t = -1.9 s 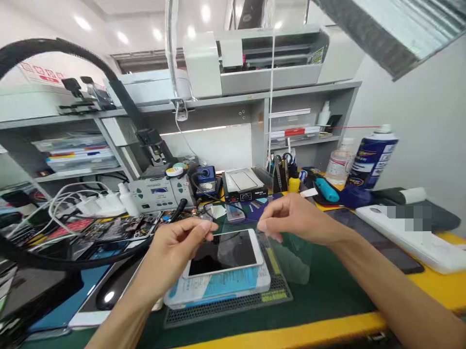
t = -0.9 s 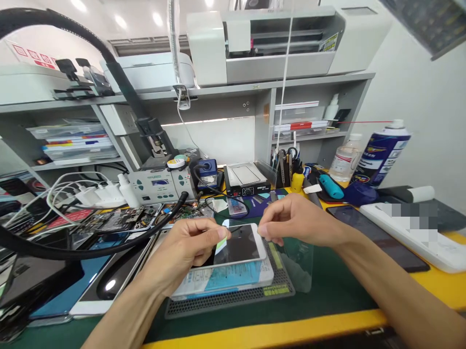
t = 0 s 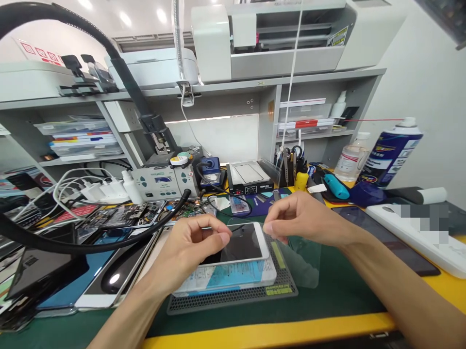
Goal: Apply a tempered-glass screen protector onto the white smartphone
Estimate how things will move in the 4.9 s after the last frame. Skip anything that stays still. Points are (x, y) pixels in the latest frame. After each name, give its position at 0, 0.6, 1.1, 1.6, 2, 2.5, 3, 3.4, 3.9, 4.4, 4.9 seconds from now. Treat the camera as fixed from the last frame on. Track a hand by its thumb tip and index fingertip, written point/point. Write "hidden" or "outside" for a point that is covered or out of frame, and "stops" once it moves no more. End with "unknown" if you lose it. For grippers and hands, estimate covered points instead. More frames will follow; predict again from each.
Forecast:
left hand: (231, 233)/(228, 238) (229, 235)/(227, 243) (229, 233)/(229, 244) (221, 225)/(224, 232) (235, 228)/(234, 237) (224, 214)/(228, 237) (225, 215)/(221, 230) (236, 226)/(225, 246) (225, 216)/(219, 235) (239, 233)/(238, 229) (235, 227)/(233, 230)

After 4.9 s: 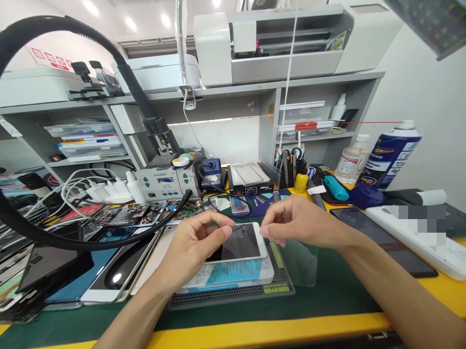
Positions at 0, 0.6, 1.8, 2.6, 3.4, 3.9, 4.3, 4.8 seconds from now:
clear tempered-glass screen protector: (294, 260) (293, 262) (292, 261) (292, 263) (293, 262) (285, 234) (279, 219) (274, 209)
thin clear backing film: (237, 241) (234, 243) (234, 243) (234, 242) (235, 241) (232, 231) (230, 221) (228, 210)
left hand: (234, 225)/(232, 229) (225, 230)/(224, 235) (227, 230)/(224, 235) (234, 221)/(225, 233) (237, 221)/(228, 236) (221, 213)/(220, 225) (211, 206)/(212, 216) (209, 203)/(210, 210)
right hand: (261, 233)/(265, 239) (259, 235)/(264, 243) (257, 237)/(263, 243) (257, 237)/(263, 243) (260, 235)/(265, 242) (263, 205)/(258, 219) (273, 197)/(262, 205) (275, 199)/(263, 197)

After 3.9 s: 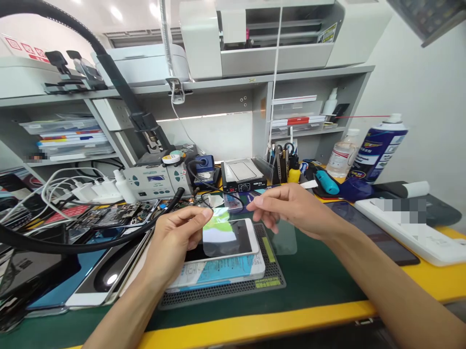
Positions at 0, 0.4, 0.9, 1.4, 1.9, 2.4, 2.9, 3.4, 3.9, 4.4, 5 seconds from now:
clear tempered-glass screen protector: (275, 229) (268, 214) (265, 204) (263, 203) (262, 201) (263, 203) (253, 203) (244, 199) (229, 214) stops
thin clear backing film: (222, 228) (220, 218) (219, 207) (219, 205) (220, 204) (218, 201) (205, 195) (185, 188) (176, 199) (176, 201) (166, 195)
left hand: (211, 210)/(211, 222) (200, 204)/(202, 214) (198, 200)/(200, 208) (197, 198)/(200, 207) (194, 198)/(198, 206) (192, 197)/(195, 197) (178, 192)/(181, 187) (208, 212)/(218, 197) (222, 215)/(230, 217) (224, 217)/(233, 220) (213, 211)/(221, 214)
right hand: (253, 201)/(249, 215) (262, 192)/(252, 201) (265, 194)/(254, 193) (265, 195)/(253, 192) (272, 193)/(253, 191) (271, 193)/(252, 191) (259, 209)/(246, 211) (249, 201)/(238, 206) (237, 221)/(226, 226) (236, 223)/(231, 227) (245, 215)/(252, 224)

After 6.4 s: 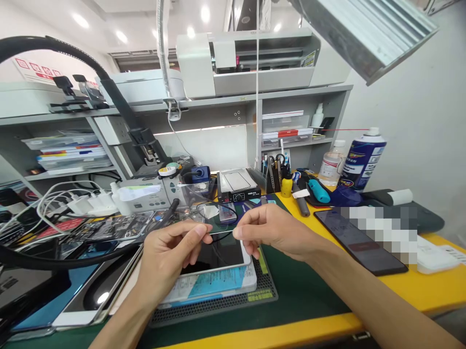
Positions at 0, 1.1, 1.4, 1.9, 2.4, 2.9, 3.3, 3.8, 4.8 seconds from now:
left hand: (202, 227)/(208, 231) (207, 228)/(214, 231) (207, 228)/(214, 232) (210, 229)/(218, 233) (210, 227)/(218, 231) (213, 230)/(220, 233) (219, 234)/(217, 237) (220, 235)/(218, 241) (221, 238)/(218, 243)
right hand: (233, 236)/(242, 243) (229, 235)/(230, 237) (228, 234)/(230, 237) (229, 234)/(232, 237) (228, 237)/(225, 235) (226, 241)/(226, 240) (224, 243)/(226, 241) (222, 247)/(228, 242) (222, 243)/(229, 242)

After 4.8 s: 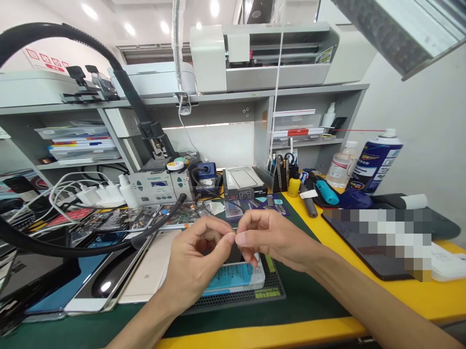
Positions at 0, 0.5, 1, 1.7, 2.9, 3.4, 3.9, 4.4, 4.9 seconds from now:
clear tempered-glass screen protector: (234, 229) (235, 229) (233, 225) (234, 210) (247, 211) (247, 212) (254, 214) stops
thin clear backing film: (175, 207) (175, 207) (168, 203) (181, 214) (201, 212) (200, 208) (202, 208) (203, 214) (210, 207)
left hand: (233, 234)/(230, 239) (232, 231)/(229, 237) (225, 224)/(224, 230) (247, 243)/(241, 254) (200, 208)/(207, 219) (201, 210)/(205, 221) (204, 214)/(195, 233) (201, 209)/(208, 215) (209, 214)/(208, 231)
right hand: (236, 239)/(242, 238) (236, 243)/(250, 241) (237, 236)/(232, 231) (245, 219)/(240, 212) (257, 201)/(257, 204) (255, 205)/(256, 210) (259, 203)/(260, 209) stops

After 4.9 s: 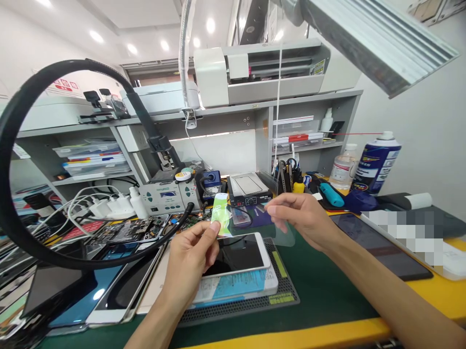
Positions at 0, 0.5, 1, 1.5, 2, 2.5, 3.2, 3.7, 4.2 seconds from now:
clear tempered-glass screen protector: (266, 222) (267, 220) (267, 222) (265, 220) (264, 219) (261, 221) (261, 217) (259, 218) (267, 211)
thin clear backing film: (221, 215) (217, 216) (217, 220) (214, 219) (215, 216) (219, 218) (216, 211) (227, 215) (238, 218)
left hand: (222, 222)/(221, 238) (213, 217)/(220, 233) (220, 223)/(217, 240) (220, 224)/(210, 246) (232, 227)/(236, 235) (229, 227)/(220, 252) (238, 232)/(239, 248) unknown
right hand: (268, 209)/(267, 214) (269, 207)/(270, 212) (268, 209)/(269, 213) (269, 208)/(270, 214) (265, 210)/(265, 215) (265, 214)/(263, 218) (262, 213)/(259, 214) (265, 215)/(256, 212) (270, 200)/(272, 203)

